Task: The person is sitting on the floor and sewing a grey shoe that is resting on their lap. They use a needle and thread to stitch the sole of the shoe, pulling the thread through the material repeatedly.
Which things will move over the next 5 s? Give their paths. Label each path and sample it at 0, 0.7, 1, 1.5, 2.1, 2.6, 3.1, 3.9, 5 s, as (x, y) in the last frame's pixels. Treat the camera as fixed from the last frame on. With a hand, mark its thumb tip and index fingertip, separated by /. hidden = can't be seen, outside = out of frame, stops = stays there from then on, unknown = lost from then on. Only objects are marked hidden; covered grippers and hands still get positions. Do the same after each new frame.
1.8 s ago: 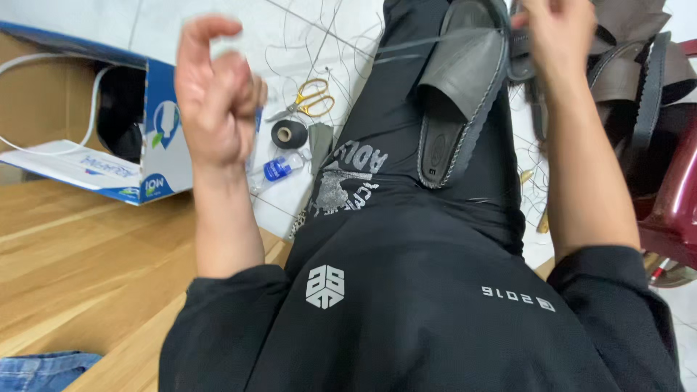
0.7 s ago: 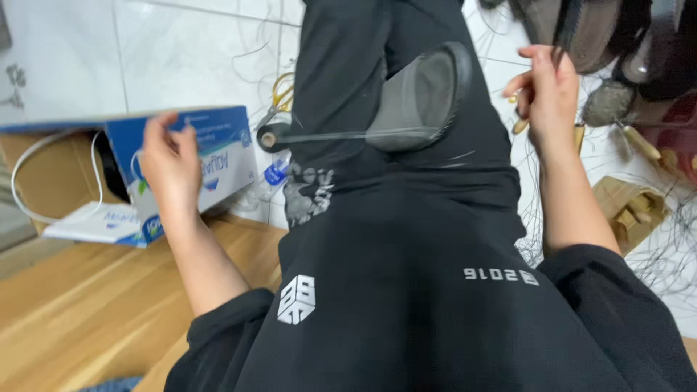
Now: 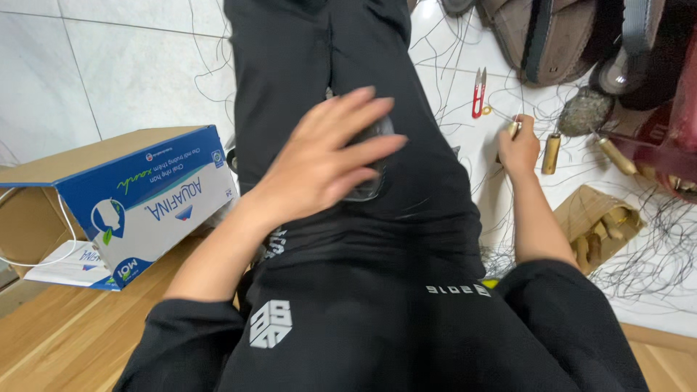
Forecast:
grey slide sandal with stitched sole: (368, 163) (414, 118) (419, 118) (416, 117) (419, 118) (421, 118) (422, 120) (434, 92) (438, 86)
wooden-handled stitching awl: (513, 131) (478, 159) (485, 168) (477, 154) (477, 153) (474, 150) stops
grey sewing thread: (362, 124) (362, 124) (362, 124) (362, 124) (362, 124) (362, 124) (362, 124) (325, 126) (329, 123)
left hand: (376, 177)/(399, 145) (446, 125)/(475, 96) (446, 123)/(476, 91) (445, 127)/(474, 94) (452, 125)/(479, 90) (447, 113)/(464, 91) (449, 112)/(478, 69) (428, 134)/(424, 125) (421, 123)/(444, 104)
right hand: (508, 137)/(515, 124) (471, 165)/(461, 142) (467, 182)/(462, 146) (478, 159)/(466, 135) (481, 158)/(468, 134) (476, 154)/(468, 135) (464, 149)/(464, 141) (455, 152)/(474, 126) (455, 151)/(469, 121)

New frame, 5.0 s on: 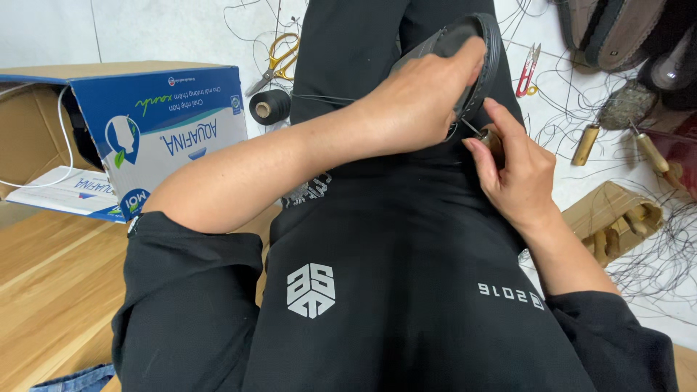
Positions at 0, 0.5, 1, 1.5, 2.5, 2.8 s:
grey slide sandal with stitched sole: (463, 65) (464, 68) (465, 62) (460, 58) (448, 77) (457, 69)
wooden-handled stitching awl: (491, 139) (493, 139) (493, 143) (492, 145) (521, 146) (539, 125)
grey sewing thread: (332, 100) (322, 95) (342, 91) (348, 84) (422, 52) (379, 44)
left hand: (437, 108)/(467, 88) (428, 92)/(478, 65) (459, 109)/(482, 93) (467, 132)/(494, 113) (405, 134)/(398, 112) (455, 101)/(446, 103)
right hand: (472, 142)/(493, 109) (474, 141)/(492, 109) (472, 145)/(493, 116) (475, 146)/(488, 123) (473, 149)/(474, 129) (492, 103)/(522, 87)

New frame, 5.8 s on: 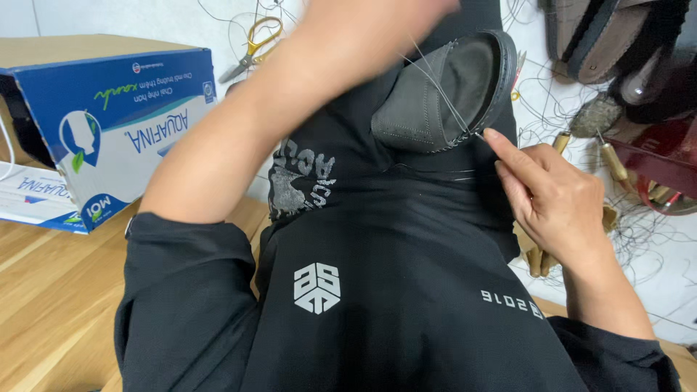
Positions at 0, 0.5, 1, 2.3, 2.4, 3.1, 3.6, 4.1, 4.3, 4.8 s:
grey slide sandal with stitched sole: (446, 93) (444, 101) (475, 82) (450, 99) (450, 99) (474, 84) (443, 113) (443, 113) (443, 113) (432, 102)
wooden-handled stitching awl: (503, 159) (501, 151) (499, 148) (547, 161) (530, 154) (529, 153) (529, 152) (615, 123) (539, 152) (508, 148)
grey sewing thread: hidden (457, 107) (389, 34) (450, 86) (447, 98) (537, 132) (474, 137) (454, 110) (433, 88) (454, 105)
right hand: (507, 167)/(494, 139) (499, 159)/(495, 134) (494, 156)/(499, 147) (496, 180)/(501, 142) (487, 147)/(485, 123) (649, 124)/(671, 156) (485, 161)/(486, 156) (553, 125)/(558, 129) (539, 158)/(527, 125) (513, 159)/(501, 125)

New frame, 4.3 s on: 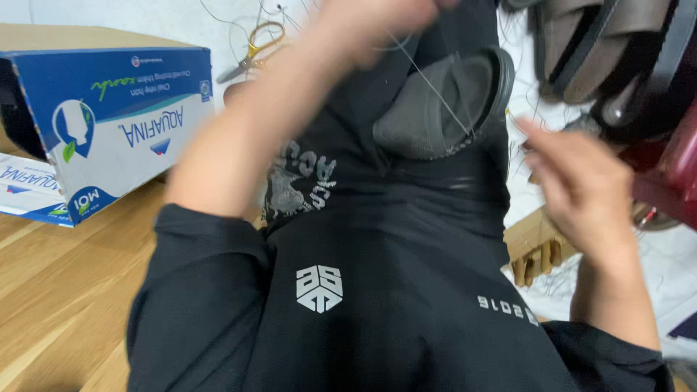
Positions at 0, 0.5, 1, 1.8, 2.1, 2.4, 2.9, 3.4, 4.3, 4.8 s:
grey slide sandal with stitched sole: (446, 106) (437, 99) (467, 88) (484, 86) (482, 84) (479, 89) (474, 98) (477, 90) stops
wooden-handled stitching awl: (534, 155) (503, 150) (502, 147) (506, 152) (529, 150) (535, 168) (544, 136) (539, 143) (519, 151) (575, 141)
grey sewing thread: (433, 89) (453, 106) (367, 25) (365, 66) (368, 64) (490, 133) (465, 108) (454, 94) (480, 139) (465, 112)
left hand: (425, 17)/(437, 8) (483, 112)/(517, 63) (470, 133)/(477, 60) (467, 127)/(460, 108) (457, 119)/(462, 112) (449, 103)/(488, 67) (438, 105)/(444, 95) (422, 85)/(415, 92) (471, 122)/(461, 132) unknown
right hand: (533, 160)/(523, 128) (508, 161)/(497, 128) (496, 152)/(499, 144) (508, 163)/(504, 124) (523, 164)/(513, 127) (529, 182)/(510, 148) (500, 108)/(518, 106) (500, 128)/(498, 105) (485, 171)/(492, 146) (519, 141)/(525, 138)

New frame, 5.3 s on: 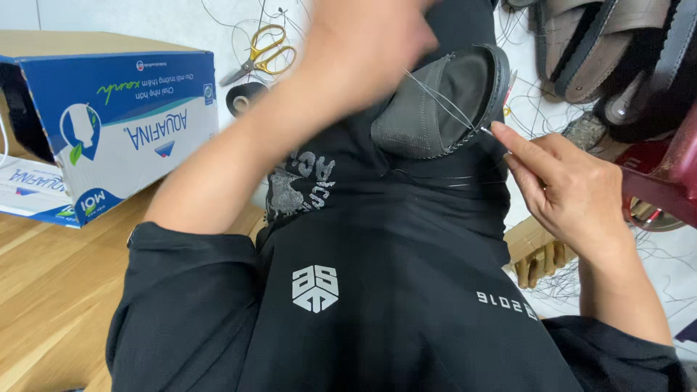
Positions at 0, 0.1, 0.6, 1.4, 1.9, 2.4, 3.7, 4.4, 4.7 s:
grey slide sandal with stitched sole: (444, 106) (471, 100) (470, 99) (480, 88) (474, 77) (468, 100) (477, 83) stops
wooden-handled stitching awl: (510, 151) (512, 150) (501, 135) (516, 148) (651, 149) (534, 135) (534, 146) (554, 82) (513, 143)
grey sewing thread: (438, 98) (460, 115) (376, 33) (371, 61) (486, 128) (460, 124) (480, 135) (418, 23) (408, 26)
left hand: (440, 69)/(435, 56) (455, 122)/(455, 79) (466, 145)/(475, 82) (467, 128)/(465, 115) (451, 117)/(474, 109) (449, 118)/(452, 103) (460, 132)/(444, 149) (506, 88)/(517, 53) unknown
right hand: (516, 157)/(501, 131) (518, 157)/(503, 130) (499, 145)/(500, 138) (524, 161)/(511, 125) (609, 159)/(613, 154) (497, 144)/(505, 155) (508, 167)/(514, 125) (564, 112)/(560, 85) (517, 150)/(503, 124)

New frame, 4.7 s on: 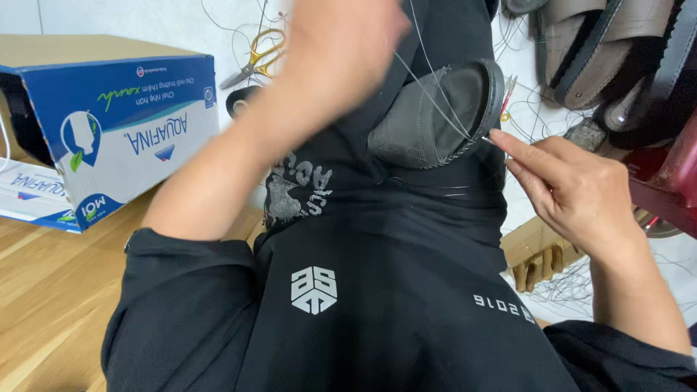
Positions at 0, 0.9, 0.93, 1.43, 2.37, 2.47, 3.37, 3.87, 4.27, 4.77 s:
grey slide sandal with stitched sole: (438, 117) (473, 95) (471, 92) (476, 100) (485, 97) (477, 105) (440, 116) (440, 116) (467, 113) (470, 98)
wooden-handled stitching awl: (510, 156) (506, 142) (509, 143) (545, 155) (515, 161) (520, 159) (566, 140) (513, 152) (514, 146) (508, 142)
grey sewing thread: (405, 40) (371, 51) (365, 59) (371, 83) (372, 54) (487, 135) (454, 87) (434, 91) (389, 29) (370, 44)
right hand: (514, 163)/(499, 137) (502, 159)/(512, 141) (502, 158)/(514, 138) (549, 171)/(527, 134) (467, 153)/(467, 142) (572, 143)/(572, 142) (515, 157)/(515, 153) (524, 160)/(503, 134) (525, 158)/(508, 124) (507, 156)/(515, 145)

